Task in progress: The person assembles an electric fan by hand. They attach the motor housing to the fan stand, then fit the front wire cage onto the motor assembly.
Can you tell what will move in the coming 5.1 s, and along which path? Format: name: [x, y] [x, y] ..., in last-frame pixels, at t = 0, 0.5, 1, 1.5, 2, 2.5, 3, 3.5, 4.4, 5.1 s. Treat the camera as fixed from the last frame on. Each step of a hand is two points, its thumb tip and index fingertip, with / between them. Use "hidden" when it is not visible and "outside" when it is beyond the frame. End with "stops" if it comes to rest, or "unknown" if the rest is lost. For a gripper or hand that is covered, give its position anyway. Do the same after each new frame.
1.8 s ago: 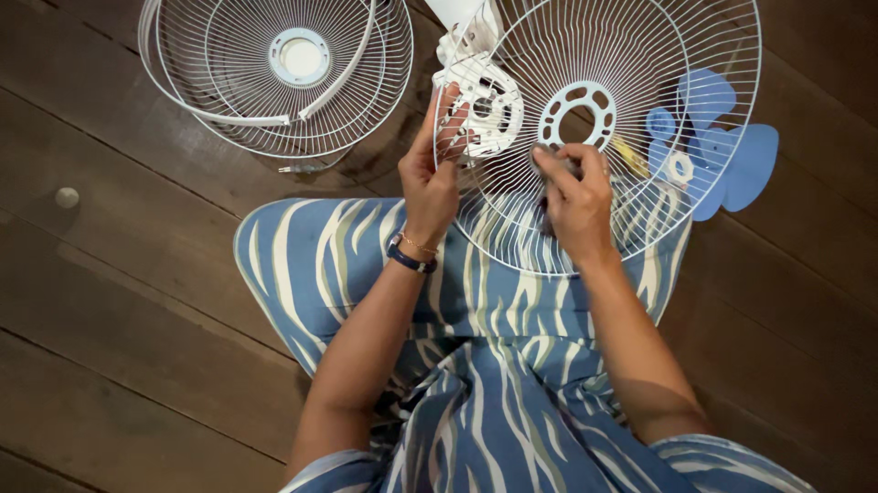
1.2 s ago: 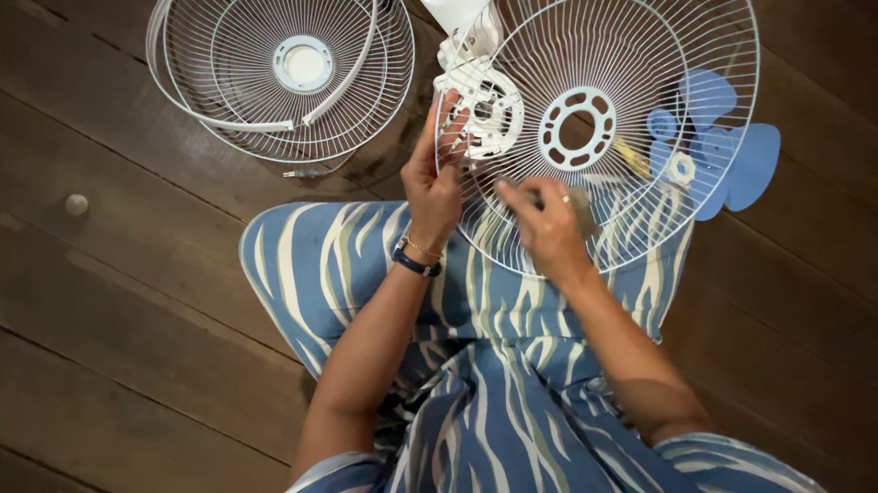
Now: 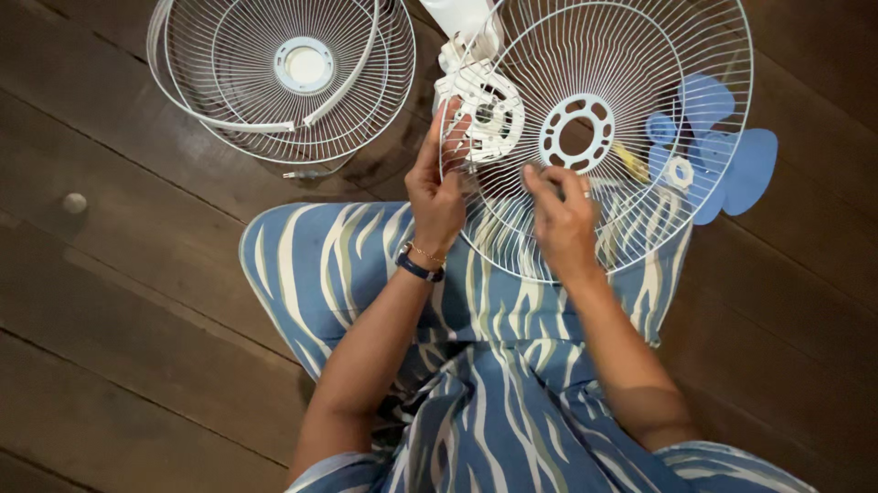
small grey cleaning cloth: [560, 196] [558, 217] [562, 198] [568, 214] [566, 211] [544, 229] [551, 228] [540, 233] [532, 234] [558, 193]
left hand: [458, 160]/[446, 101] [456, 160]/[442, 101] [455, 167]/[441, 103] [457, 158]/[441, 105] [468, 161]/[444, 115] [452, 145]/[438, 119] stops
right hand: [534, 188]/[520, 166] [513, 231]/[489, 208] [540, 191]/[520, 167] [522, 222]/[494, 199] [530, 206]/[514, 180] [496, 245]/[481, 229] [511, 236]/[482, 211] [500, 249]/[474, 236] [486, 250]/[475, 238] [551, 171]/[543, 142]

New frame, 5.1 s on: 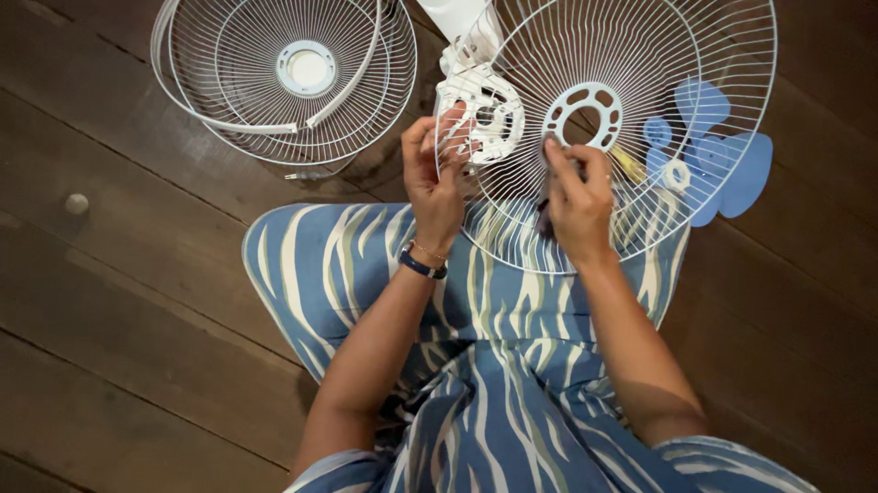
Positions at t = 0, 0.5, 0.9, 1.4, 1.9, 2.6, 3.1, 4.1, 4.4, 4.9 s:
small grey cleaning cloth: [560, 192] [553, 209] [568, 174] [572, 209] [567, 187] [553, 225] [565, 227] [557, 234] [558, 235] [564, 231]
left hand: [457, 151]/[438, 120] [460, 151]/[439, 121] [459, 157]/[445, 145] [458, 150]/[437, 107] [460, 158]/[451, 114] [456, 153]/[443, 110] [457, 155]/[446, 111] [456, 168]/[443, 112] stops
right hand: [553, 170]/[545, 141] [513, 224]/[485, 202] [554, 167]/[534, 151] [518, 221]/[498, 199] [546, 177]/[529, 157] [505, 250]/[479, 230] [518, 235]/[495, 203] [501, 248]/[485, 229] [513, 248]/[482, 228] [512, 236]/[493, 204]

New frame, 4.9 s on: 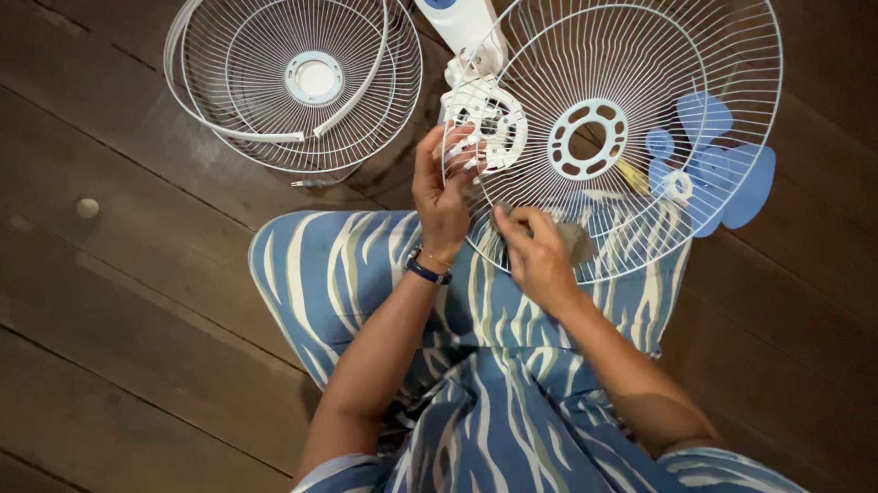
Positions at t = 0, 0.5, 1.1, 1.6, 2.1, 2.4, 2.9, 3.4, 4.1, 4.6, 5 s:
small grey cleaning cloth: [562, 237] [555, 222] [574, 228] [571, 199] [571, 227] [578, 219] [581, 218] [576, 200] [565, 225] [568, 195] [565, 234]
right hand: [511, 242]/[493, 210] [527, 226]/[501, 213] [531, 221]/[513, 191] [566, 197]/[539, 175] [519, 240]/[494, 213] [536, 226]/[505, 204] [544, 207]/[526, 185] [553, 195]/[538, 178] [520, 237]/[494, 218] [556, 196]/[540, 169] [514, 242]/[492, 219]

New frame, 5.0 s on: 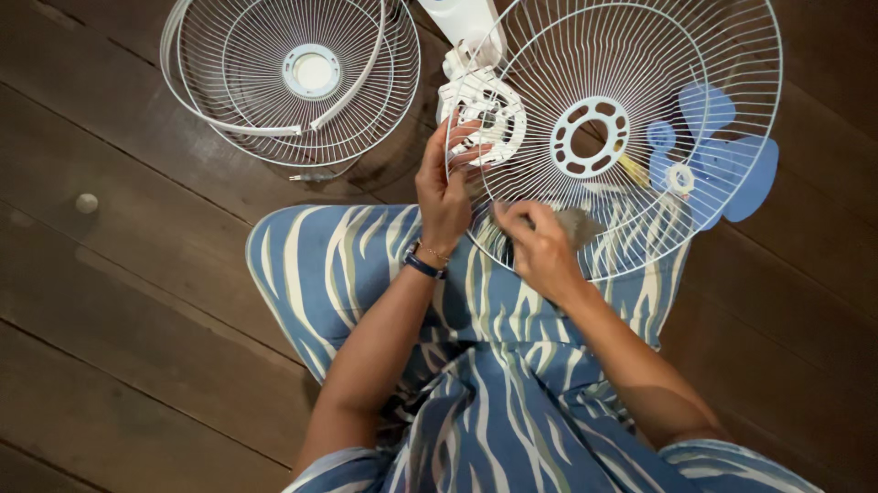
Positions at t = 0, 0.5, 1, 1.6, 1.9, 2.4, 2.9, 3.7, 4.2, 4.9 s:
small grey cleaning cloth: [567, 225] [560, 234] [553, 236] [564, 230] [554, 238] [569, 230] [555, 236] [559, 235] [564, 227] [553, 236]
left hand: [460, 166]/[454, 116] [460, 170]/[450, 116] [459, 167]/[448, 115] [459, 167]/[447, 114] [457, 171]/[445, 116] [461, 168]/[448, 114] [459, 170]/[447, 115] [456, 146]/[448, 124] [457, 158]/[446, 129] [458, 168]/[451, 135]
right hand: [515, 233]/[492, 209] [518, 244]/[482, 224] [506, 256]/[485, 239] [523, 236]/[493, 213] [513, 259]/[487, 244] [524, 233]/[494, 214] [511, 254]/[483, 241] [511, 253]/[488, 237] [528, 222]/[510, 198] [508, 247]/[484, 228]

